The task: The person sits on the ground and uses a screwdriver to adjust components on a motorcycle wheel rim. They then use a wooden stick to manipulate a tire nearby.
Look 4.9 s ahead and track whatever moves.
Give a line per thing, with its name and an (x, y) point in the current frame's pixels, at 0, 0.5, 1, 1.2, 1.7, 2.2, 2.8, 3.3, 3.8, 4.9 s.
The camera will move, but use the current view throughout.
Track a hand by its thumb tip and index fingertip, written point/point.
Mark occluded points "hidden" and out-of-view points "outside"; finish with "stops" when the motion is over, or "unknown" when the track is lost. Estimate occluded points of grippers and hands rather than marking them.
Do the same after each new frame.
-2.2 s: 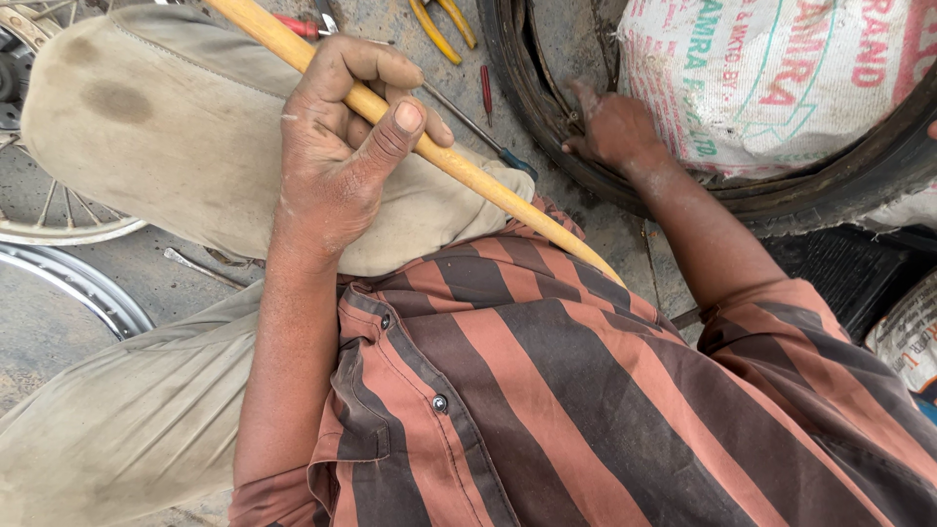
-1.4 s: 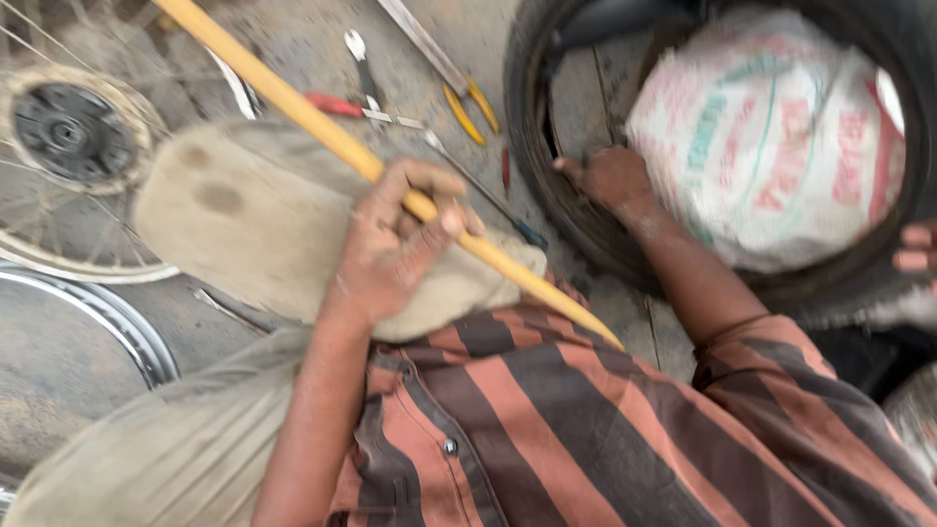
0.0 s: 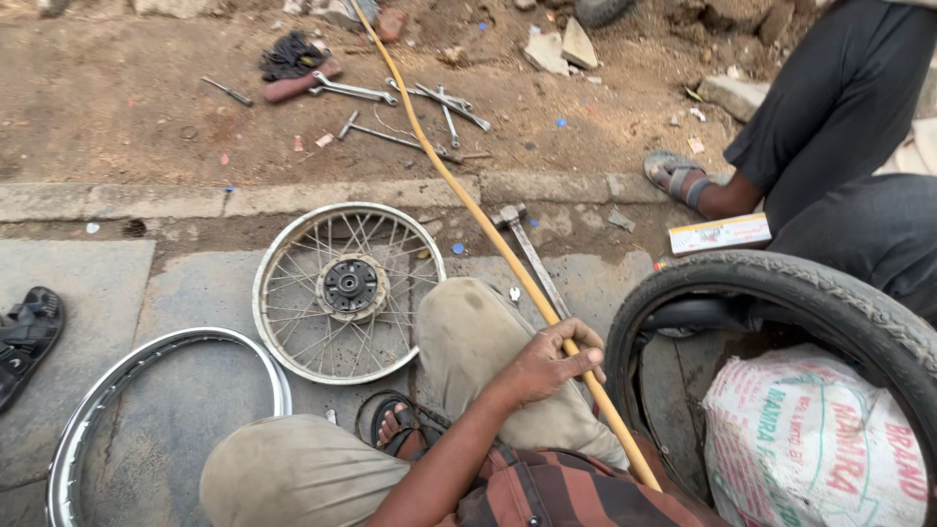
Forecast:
long wooden stick: (498, 242) (526, 228) (562, 236) (618, 304) (629, 299) (630, 304) (634, 308) (633, 310) (630, 308) (547, 235)
left hand: (599, 357)/(597, 353) (650, 357)/(648, 349) (654, 335)/(652, 328) (651, 331)/(646, 321) (659, 323)/(650, 311) (660, 323)/(650, 312) (660, 325)/(652, 314) (663, 327)/(654, 315) (658, 330)/(650, 319) (655, 353)/(653, 348)
right hand: (680, 433)/(681, 425) (692, 466)/(697, 455) (708, 434)/(716, 430) (735, 438)/(737, 438) (710, 419)/(712, 415) (716, 415)/(712, 406) (681, 433)/(705, 420) (677, 436)/(707, 424) (679, 440)/(711, 436) (699, 422)/(709, 423)

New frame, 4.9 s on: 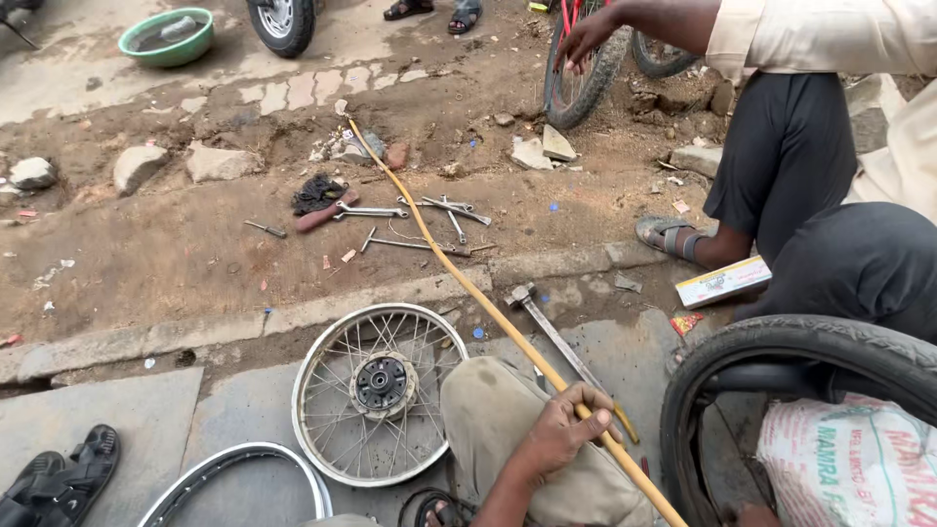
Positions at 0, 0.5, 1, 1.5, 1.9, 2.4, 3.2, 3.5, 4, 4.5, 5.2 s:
long wooden stick: (495, 313) (496, 305) (499, 311) (492, 309) (489, 304) (491, 305) (490, 308) (487, 307) (486, 303) (513, 326) (514, 333)
left hand: (608, 405)/(609, 400) (604, 398)/(604, 393) (606, 399)/(606, 395) (604, 400)/(604, 396) (609, 406)/(608, 402) (606, 402)/(606, 396) (607, 401)/(607, 397) (606, 402)/(607, 398) (607, 402)/(607, 398) (599, 398)/(598, 392) (582, 389)/(582, 380)
right hand: (691, 467)/(702, 467) (686, 486)/(709, 497) (693, 485)/(722, 503) (701, 501)/(719, 507) (704, 503)/(722, 508) (702, 490)/(720, 511) (710, 502)/(720, 495) (704, 502)/(713, 497) (698, 497)/(721, 515) (672, 446)/(696, 460) (624, 423)/(617, 398)

